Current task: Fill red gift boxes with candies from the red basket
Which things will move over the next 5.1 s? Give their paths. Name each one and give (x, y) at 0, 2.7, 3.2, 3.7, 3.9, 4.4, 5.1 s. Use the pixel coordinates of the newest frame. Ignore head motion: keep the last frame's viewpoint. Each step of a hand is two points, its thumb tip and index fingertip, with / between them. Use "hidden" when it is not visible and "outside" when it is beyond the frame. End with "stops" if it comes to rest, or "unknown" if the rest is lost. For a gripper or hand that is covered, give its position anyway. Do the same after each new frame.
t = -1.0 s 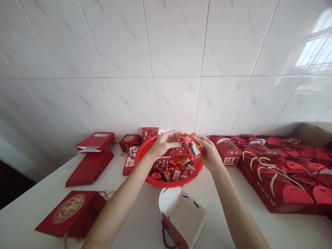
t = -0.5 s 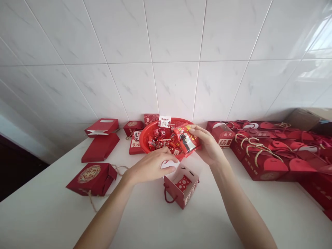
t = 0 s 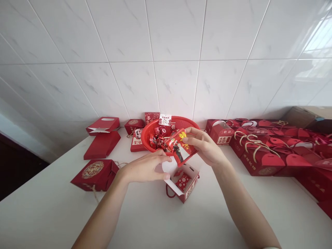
red gift box with red cord handles: (183, 182) (181, 181) (180, 186) (183, 188) (185, 190) (189, 189) (189, 187)
red candy packet with couple picture: (181, 147) (185, 182) hidden hidden hidden hidden hidden
left hand: (171, 176)/(174, 164) (167, 172)/(167, 171) (169, 175)/(165, 174) (171, 180)/(172, 174) (173, 185)/(171, 183) (190, 188)/(185, 184) (190, 189)/(184, 174)
right hand: (183, 139)/(184, 137) (197, 176)/(199, 162) (186, 193)/(185, 184) unknown

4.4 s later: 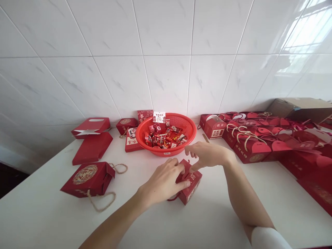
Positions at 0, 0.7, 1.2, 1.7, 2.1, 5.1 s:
red gift bag with oval window: (92, 127) (92, 127) (92, 127) (92, 127) (92, 127) (100, 102)
left hand: (190, 181)/(184, 178) (189, 182)/(182, 169) (189, 174)/(184, 164) (185, 164)/(188, 150) (194, 183)/(196, 154) (73, 98)/(74, 103)
right hand: (190, 170)/(188, 159) (197, 156)/(200, 159) (187, 170)/(190, 172) (180, 156)/(186, 161) (186, 164)/(182, 162) (198, 176)/(205, 184)

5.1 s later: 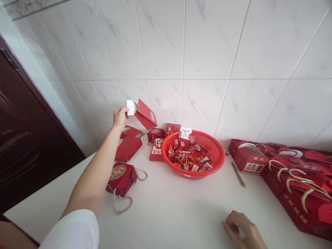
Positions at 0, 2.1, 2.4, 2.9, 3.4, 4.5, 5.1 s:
red gift bag with oval window: (144, 114) (205, 214) stops
bunch of red and white candy packets: hidden (201, 149) (200, 150) (201, 149) (203, 148) (210, 143) (209, 142)
left hand: (128, 109)/(128, 113) (190, 164)/(189, 157) (194, 158)/(191, 155) (197, 154)/(194, 151) (196, 151)/(195, 150) (190, 161)/(188, 158) (189, 162)/(194, 161)
right hand: (223, 219)/(230, 234) (200, 146)/(202, 147) (201, 145)/(203, 147) (204, 150)/(203, 145) (203, 146)/(204, 144) (208, 140)/(209, 140) (208, 141)/(210, 142)

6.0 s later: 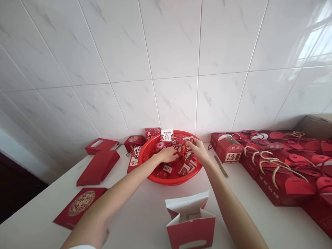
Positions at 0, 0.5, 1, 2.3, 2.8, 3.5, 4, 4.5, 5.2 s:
bunch of red and white candy packets: (188, 143) (186, 144) (192, 141) (192, 141) stops
left hand: (179, 157)/(175, 159) (181, 140)/(179, 145) (184, 176)/(193, 170) (169, 176)/(171, 168) (181, 158)/(183, 157) (191, 157)/(194, 156) (175, 145)/(176, 143) (181, 154)/(179, 152) (166, 152)/(168, 151)
right hand: (186, 142)/(186, 144) (183, 142)/(182, 142) (189, 137)/(189, 139) (190, 137)/(189, 134) (194, 136)/(196, 132) (194, 136)/(194, 135) (194, 135)/(194, 136) stops

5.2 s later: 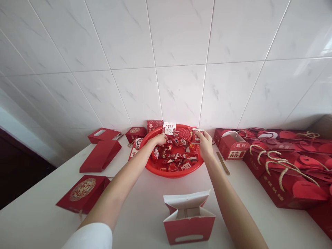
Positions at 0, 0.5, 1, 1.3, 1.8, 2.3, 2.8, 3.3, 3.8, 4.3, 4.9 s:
bunch of red and white candy packets: (197, 135) (197, 135) (196, 136) (192, 139) (209, 141) (213, 143) (212, 141) (211, 143) (211, 142) (211, 143) (208, 160)
small red wrapped candy: hidden hidden hidden hidden hidden hidden hidden hidden hidden (179, 152) (188, 210)
left hand: (167, 145)/(169, 144) (164, 139)/(163, 140) (168, 142)/(167, 143) (173, 142)/(178, 138) (167, 144)/(171, 144) (165, 154)/(166, 155) (169, 145)/(171, 144) (175, 171)/(179, 164) (173, 156)/(173, 155) (180, 151)/(186, 148) (184, 207)/(189, 204)
right hand: (195, 130)/(195, 132) (195, 130)/(196, 134) (194, 130)/(195, 132) (190, 132)/(188, 133) (207, 133)/(206, 134) (210, 133)/(207, 134) (210, 132)/(207, 132) (208, 133)/(204, 132) (209, 133)/(205, 132) (208, 135)/(205, 135) (205, 151)/(198, 146)

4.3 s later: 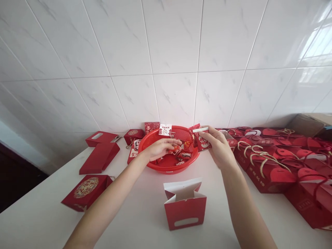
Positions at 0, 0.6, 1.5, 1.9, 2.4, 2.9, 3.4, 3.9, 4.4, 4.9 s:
red gift bag with oval window: (185, 207) (186, 204) (183, 180) (182, 180) (182, 179) (182, 178) (182, 177) (177, 176) (178, 173) (183, 169)
bunch of red and white candy packets: (201, 138) (198, 149) (186, 159) (182, 164) hidden hidden hidden hidden hidden hidden
small red wrapped candy: (175, 149) (184, 192) hidden hidden hidden hidden hidden hidden hidden hidden
left hand: (177, 147)/(181, 145) (181, 189)/(185, 187) (176, 173)/(182, 159) (176, 171)/(183, 163) (176, 171)/(186, 160) (176, 166)/(180, 161) (175, 169)/(179, 150) (167, 151)/(166, 145) (165, 152)/(166, 153) (169, 152)/(170, 154)
right hand: (198, 131)/(196, 132) (195, 142)/(191, 140) (185, 158)/(177, 159) (180, 160)/(171, 162) (183, 168)/(176, 172) (185, 161)/(182, 155) (187, 163)/(191, 162) (184, 156)/(182, 153) (184, 149)/(184, 152) (186, 149)/(187, 151)

